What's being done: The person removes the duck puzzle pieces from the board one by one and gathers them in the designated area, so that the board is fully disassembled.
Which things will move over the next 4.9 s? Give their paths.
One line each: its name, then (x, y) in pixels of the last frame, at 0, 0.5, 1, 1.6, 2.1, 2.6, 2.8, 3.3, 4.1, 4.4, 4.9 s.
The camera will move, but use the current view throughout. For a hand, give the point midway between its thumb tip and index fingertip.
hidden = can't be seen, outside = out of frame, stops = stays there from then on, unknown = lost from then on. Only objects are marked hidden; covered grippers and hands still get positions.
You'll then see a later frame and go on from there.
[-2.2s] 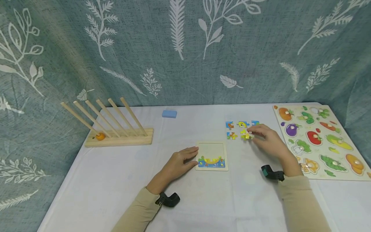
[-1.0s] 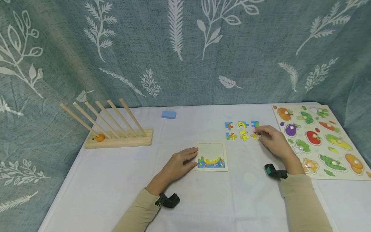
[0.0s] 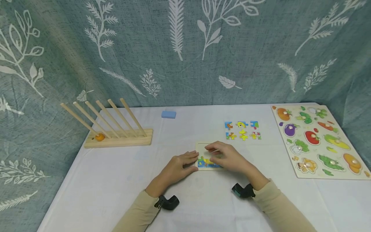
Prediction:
green and blue corner puzzle piece: (202, 162) (202, 162) (202, 162) (202, 162) (201, 162) (201, 161) (202, 159) (225, 150) (231, 148) stops
right hand: (200, 152) (194, 158) (194, 159) (195, 160) (194, 159) (194, 158) (195, 156) (217, 147) (223, 145) (223, 146) (214, 151)

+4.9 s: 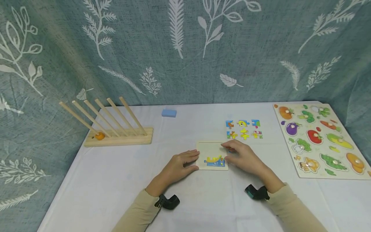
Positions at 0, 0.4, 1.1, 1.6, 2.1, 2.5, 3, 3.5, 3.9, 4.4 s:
yellow and blue edge puzzle piece: (211, 162) (211, 162) (211, 162) (211, 163) (211, 163) (211, 162) (211, 162) (215, 155) (235, 147) (247, 147)
right hand: (215, 150) (204, 158) (200, 161) (201, 162) (200, 162) (200, 161) (201, 160) (206, 154) (225, 146) (237, 146)

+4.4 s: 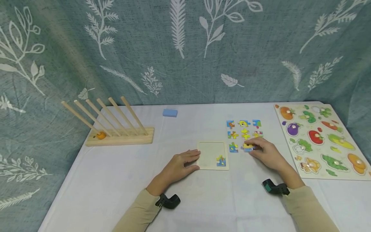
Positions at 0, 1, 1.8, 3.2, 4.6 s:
blue corner puzzle piece with yellow-green top: (221, 161) (221, 161) (220, 161) (223, 158) (261, 147)
right hand: (238, 146) (229, 148) (212, 157) (214, 155) (252, 144)

